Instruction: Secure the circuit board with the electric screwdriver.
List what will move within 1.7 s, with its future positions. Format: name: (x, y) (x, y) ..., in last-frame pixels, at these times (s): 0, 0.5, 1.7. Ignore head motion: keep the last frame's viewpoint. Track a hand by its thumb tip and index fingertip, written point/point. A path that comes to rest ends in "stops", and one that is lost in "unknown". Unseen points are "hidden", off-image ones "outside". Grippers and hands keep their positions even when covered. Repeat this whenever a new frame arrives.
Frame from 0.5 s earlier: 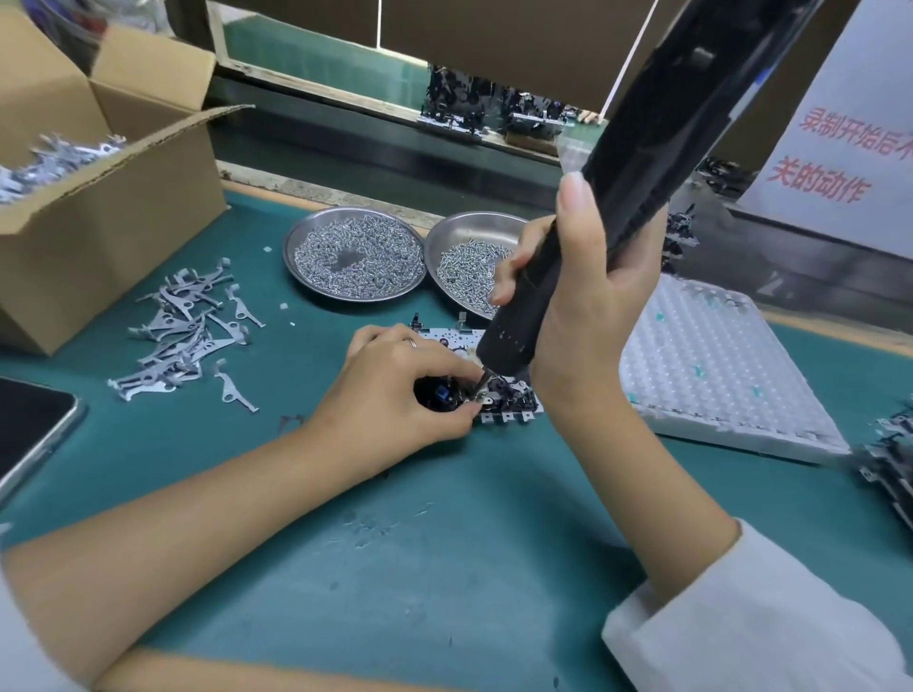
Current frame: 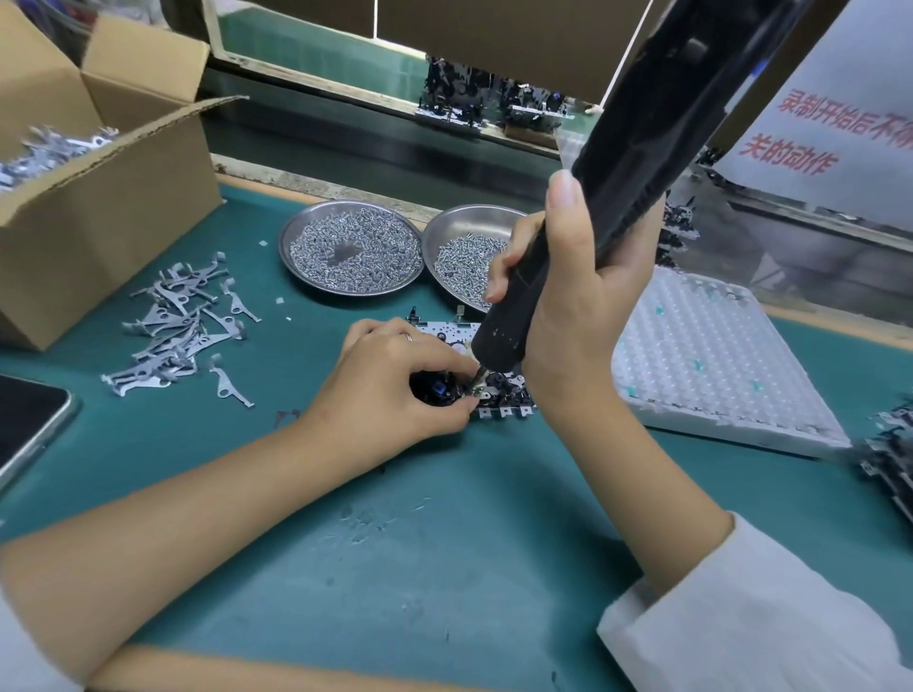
black electric screwdriver: (636, 151) (676, 147) (734, 46)
left hand: (488, 402)/(486, 375) (492, 403)/(499, 367) (478, 422)/(498, 278)
right hand: (545, 180)/(567, 199) (582, 166)/(600, 189) (549, 342)/(564, 293)

